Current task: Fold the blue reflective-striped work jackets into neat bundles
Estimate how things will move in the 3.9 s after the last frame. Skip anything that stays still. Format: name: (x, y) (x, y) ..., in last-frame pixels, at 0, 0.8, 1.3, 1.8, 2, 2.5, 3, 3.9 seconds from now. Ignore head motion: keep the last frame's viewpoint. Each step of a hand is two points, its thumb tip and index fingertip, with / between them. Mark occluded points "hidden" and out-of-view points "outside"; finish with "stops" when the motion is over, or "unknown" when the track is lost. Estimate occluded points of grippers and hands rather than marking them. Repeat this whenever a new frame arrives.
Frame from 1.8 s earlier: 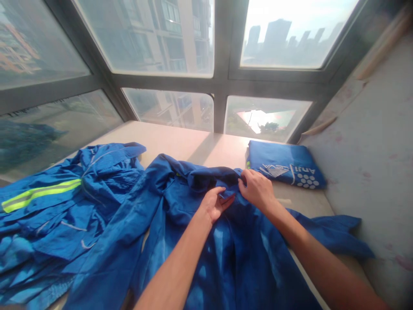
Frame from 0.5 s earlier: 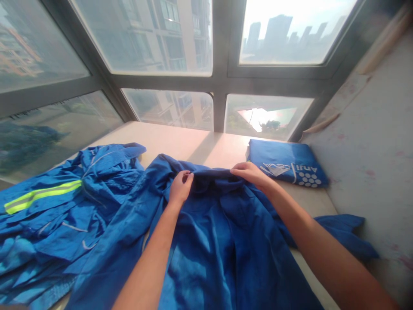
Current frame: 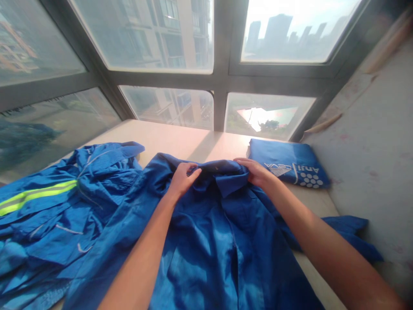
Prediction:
blue work jacket with reflective chest stripes: (216, 237) (220, 238) (220, 238) (219, 226) (220, 225) (222, 230) (221, 240) (217, 220)
left hand: (200, 169)/(199, 167) (203, 158)/(199, 157) (196, 169)/(196, 166) (205, 129)/(204, 120) (205, 146)/(206, 141) (204, 228)/(203, 211) (199, 230)/(199, 217) (198, 200)/(200, 191)
right hand: (235, 163)/(234, 162) (238, 158)/(239, 159) (241, 155)/(241, 156) (240, 131)/(239, 123) (235, 144)/(232, 139) (260, 222)/(252, 214) (263, 236)/(255, 228) (212, 159)/(211, 158)

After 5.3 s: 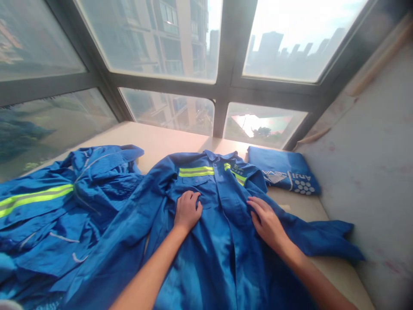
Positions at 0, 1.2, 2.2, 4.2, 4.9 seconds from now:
blue work jacket with reflective chest stripes: (221, 228) (223, 245) (224, 251) (214, 171) (216, 209)
left hand: (198, 203)/(201, 196) outside outside (61, 251)/(87, 226) unknown
right hand: (253, 213)/(245, 203) outside/(323, 286) outside/(358, 282) outside/(393, 176) (321, 278)/(306, 258)

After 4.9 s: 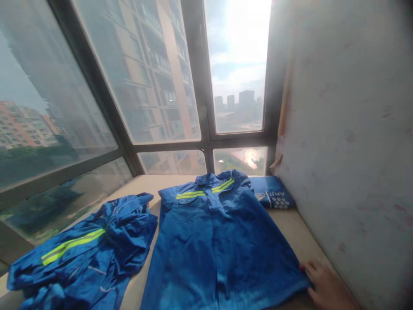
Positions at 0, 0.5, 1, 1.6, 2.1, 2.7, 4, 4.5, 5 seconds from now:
right hand: (312, 285)/(297, 269) (222, 267)/(222, 255) (219, 261)/(219, 254) (224, 256)/(218, 248) (220, 268)/(220, 275) (212, 220)/(212, 215) (212, 229)/(208, 221) (226, 295)/(219, 276) (226, 291)/(218, 272)

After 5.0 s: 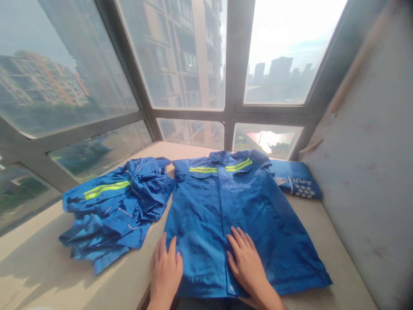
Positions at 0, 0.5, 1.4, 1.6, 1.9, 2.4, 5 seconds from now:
blue work jacket with reflective chest stripes: (225, 215) (225, 215) (223, 213) (221, 209) (220, 206) (220, 202) (219, 196)
left hand: (174, 252)/(177, 238) (220, 257)/(226, 239) (236, 216)/(235, 204) (231, 215)/(232, 203) (228, 222)/(231, 208) stops
right hand: (232, 252)/(226, 236) (242, 236)/(238, 227) (294, 250)/(290, 245) (295, 226)/(288, 233) (281, 196)/(278, 196) (267, 156)/(267, 157) (336, 112)/(343, 115)

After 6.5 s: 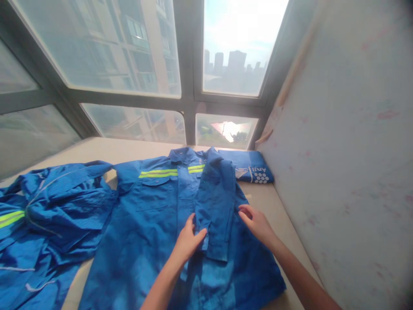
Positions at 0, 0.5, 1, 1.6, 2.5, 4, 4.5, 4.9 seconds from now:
blue work jacket with reflective chest stripes: (182, 220) (182, 224) (184, 227) (184, 225) (184, 217) (191, 211) (187, 226) (185, 234)
left hand: (205, 229)/(195, 214) (219, 234)/(209, 219) (233, 265)/(228, 243) (225, 284)/(220, 266) (202, 174)/(196, 171) (207, 160)/(202, 156) (253, 302)/(249, 276) (243, 280)/(249, 274)
right hand: (240, 213)/(237, 210) (238, 218)/(240, 209) (251, 236)/(250, 222) (265, 250)/(258, 236) (232, 175)/(232, 169) (241, 171)/(241, 170) (263, 219)/(261, 213) (275, 261)/(269, 250)

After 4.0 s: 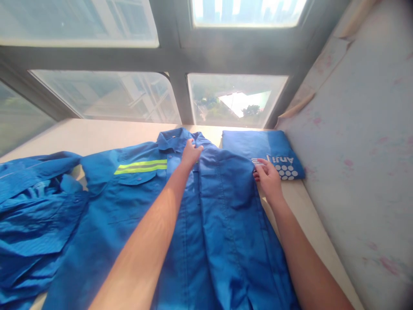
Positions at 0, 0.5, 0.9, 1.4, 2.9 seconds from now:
blue work jacket with reflective chest stripes: (184, 220) (172, 252) (169, 266) (166, 273) (177, 257)
left hand: (205, 147)/(198, 140) outside outside outside (43, 286)/(59, 257)
right hand: (256, 165)/(255, 161) (290, 244)/(284, 228) outside/(294, 286) outside/(291, 287) outside/(248, 287)

